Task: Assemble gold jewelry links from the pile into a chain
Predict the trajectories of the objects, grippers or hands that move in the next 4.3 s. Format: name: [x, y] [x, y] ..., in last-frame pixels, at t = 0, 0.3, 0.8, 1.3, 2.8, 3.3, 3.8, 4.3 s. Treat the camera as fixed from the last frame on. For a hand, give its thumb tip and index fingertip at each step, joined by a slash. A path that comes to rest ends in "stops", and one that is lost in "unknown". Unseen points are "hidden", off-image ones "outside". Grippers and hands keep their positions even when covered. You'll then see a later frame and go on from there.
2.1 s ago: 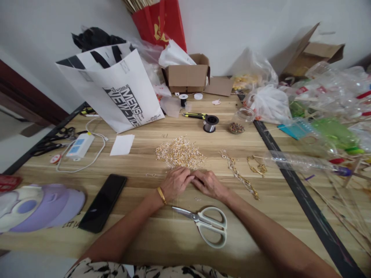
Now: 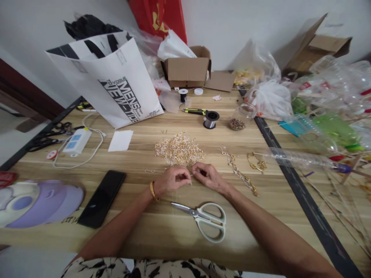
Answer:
small gold jewelry link: [191, 183] [189, 174] [188, 175] [187, 174] hidden hidden hidden hidden
left hand: [192, 181]/[189, 183] [189, 174]/[186, 176] [189, 171]/[185, 171] [184, 166]/[185, 169] [188, 172]/[190, 170] [187, 172]/[190, 171] stops

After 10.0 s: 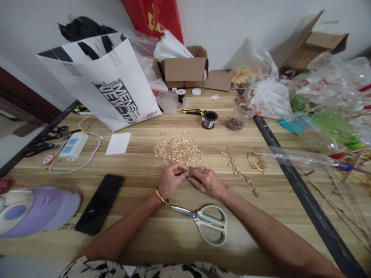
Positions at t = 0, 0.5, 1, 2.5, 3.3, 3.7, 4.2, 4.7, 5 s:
left hand: [190, 174]/[187, 172] [190, 174]/[188, 172] [192, 176]/[190, 172] [192, 172]/[188, 174] [192, 174]/[189, 176] [193, 176]/[192, 177] [192, 172]/[189, 174] [189, 169]/[187, 171] [186, 167]/[185, 169]
right hand: [189, 179]/[187, 179] [191, 176]/[189, 179] [192, 174]/[191, 177] [192, 173]/[193, 174] [192, 173]/[192, 175] [192, 172]/[192, 174] [196, 167]/[192, 166] [191, 176]/[189, 172] [191, 174]/[190, 176]

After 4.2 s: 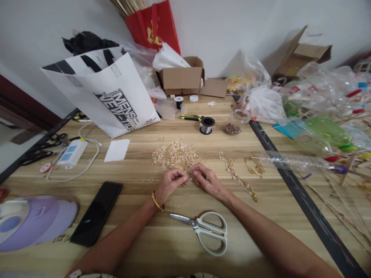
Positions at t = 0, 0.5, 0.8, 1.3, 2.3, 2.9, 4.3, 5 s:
left hand: [190, 178]/[188, 180] [187, 175]/[186, 177] [185, 173]/[184, 175] [188, 178]/[187, 180] [186, 174]/[184, 176] [188, 177]/[187, 179] stops
right hand: [194, 173]/[191, 172] [190, 182]/[187, 178] [190, 180]/[189, 182] [189, 181]/[185, 178] [191, 181]/[193, 184] stops

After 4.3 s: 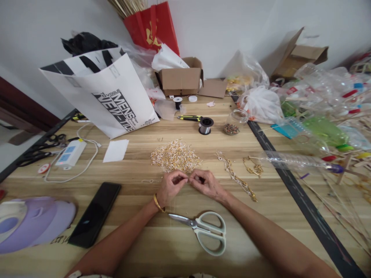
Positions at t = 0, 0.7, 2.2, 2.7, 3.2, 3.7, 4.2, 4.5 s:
left hand: [189, 180]/[189, 181] [187, 178]/[187, 183] [187, 176]/[186, 180] [186, 175]/[185, 179] [191, 182]/[190, 180] [188, 178]/[187, 181] [183, 172]/[183, 173] [180, 170]/[182, 172]

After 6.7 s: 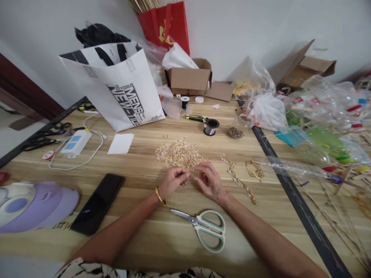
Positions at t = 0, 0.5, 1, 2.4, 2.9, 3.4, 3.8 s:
right hand: [196, 179]/[194, 170] [194, 179]/[191, 179] stops

